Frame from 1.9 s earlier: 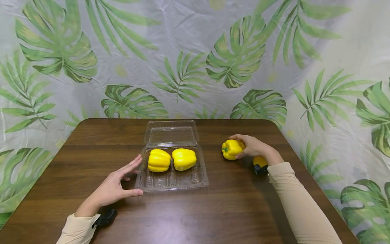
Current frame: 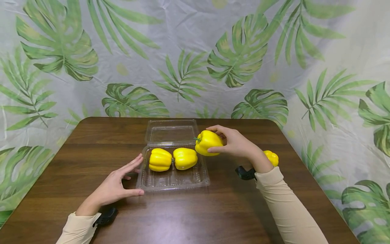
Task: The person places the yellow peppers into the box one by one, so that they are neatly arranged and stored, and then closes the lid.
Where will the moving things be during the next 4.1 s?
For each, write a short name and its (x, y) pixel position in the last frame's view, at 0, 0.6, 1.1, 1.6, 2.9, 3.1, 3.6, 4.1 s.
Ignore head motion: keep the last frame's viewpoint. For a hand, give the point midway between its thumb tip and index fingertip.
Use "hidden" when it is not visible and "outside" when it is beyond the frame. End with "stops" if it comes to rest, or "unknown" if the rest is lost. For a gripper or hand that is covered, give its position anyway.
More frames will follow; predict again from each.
yellow bell pepper: (209, 143) (200, 147) (194, 150) (187, 156) (170, 172) (168, 173) (166, 173) (165, 173)
right hand: (209, 140) (199, 145) (193, 149) (187, 153) (169, 169) (168, 169) stops

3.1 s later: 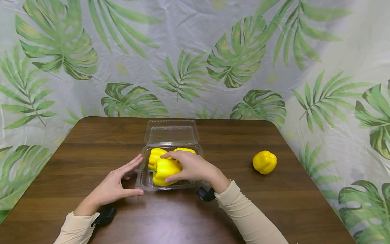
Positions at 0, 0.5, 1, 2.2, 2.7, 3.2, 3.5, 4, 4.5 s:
yellow bell pepper: (167, 172) (164, 173) (163, 173) (160, 175) stops
right hand: (167, 168) (164, 169) (165, 167) (161, 172) (161, 174) (160, 173) (160, 173) (171, 164) (200, 152)

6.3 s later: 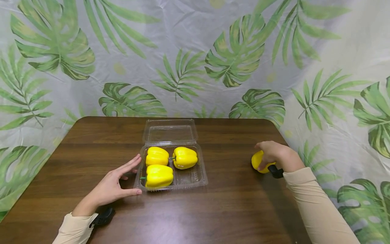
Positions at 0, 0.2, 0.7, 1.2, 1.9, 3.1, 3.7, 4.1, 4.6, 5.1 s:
yellow bell pepper: (263, 161) (263, 161) (263, 161) (262, 161) (256, 158) (229, 151) (218, 150) (210, 152) (196, 158) (190, 162)
right hand: (259, 158) (260, 158) (263, 159) (263, 158) (256, 155) (231, 149) (220, 149) (212, 150) (199, 156) (193, 159)

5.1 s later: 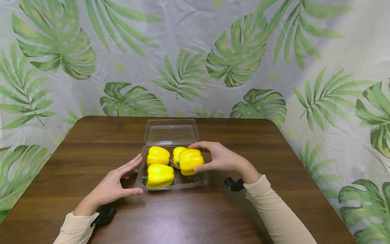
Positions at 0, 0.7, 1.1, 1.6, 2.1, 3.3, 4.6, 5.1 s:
yellow bell pepper: (191, 162) (186, 169) (185, 170) (186, 171) (187, 173) (192, 174) stops
right hand: (194, 159) (188, 166) (188, 168) (189, 169) (189, 170) (193, 163) (211, 141) (210, 139)

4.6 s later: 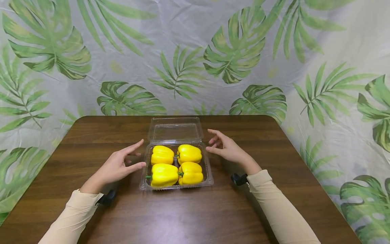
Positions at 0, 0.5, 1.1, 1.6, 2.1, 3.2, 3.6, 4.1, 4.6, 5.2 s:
left hand: (148, 152) (150, 140) (152, 141) (153, 143) (152, 140) (148, 127) (147, 125) (146, 127) (142, 138) (141, 149)
right hand: (210, 139) (209, 137) (207, 139) (206, 140) (206, 138) (209, 125) (210, 122) (213, 124) (215, 136) (217, 148)

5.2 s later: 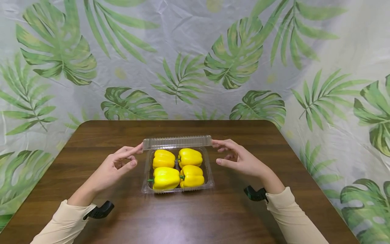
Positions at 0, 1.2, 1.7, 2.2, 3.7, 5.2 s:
left hand: (144, 152) (147, 170) (148, 176) (149, 178) (153, 169) unknown
right hand: (217, 151) (217, 166) (216, 171) (215, 173) (211, 165) unknown

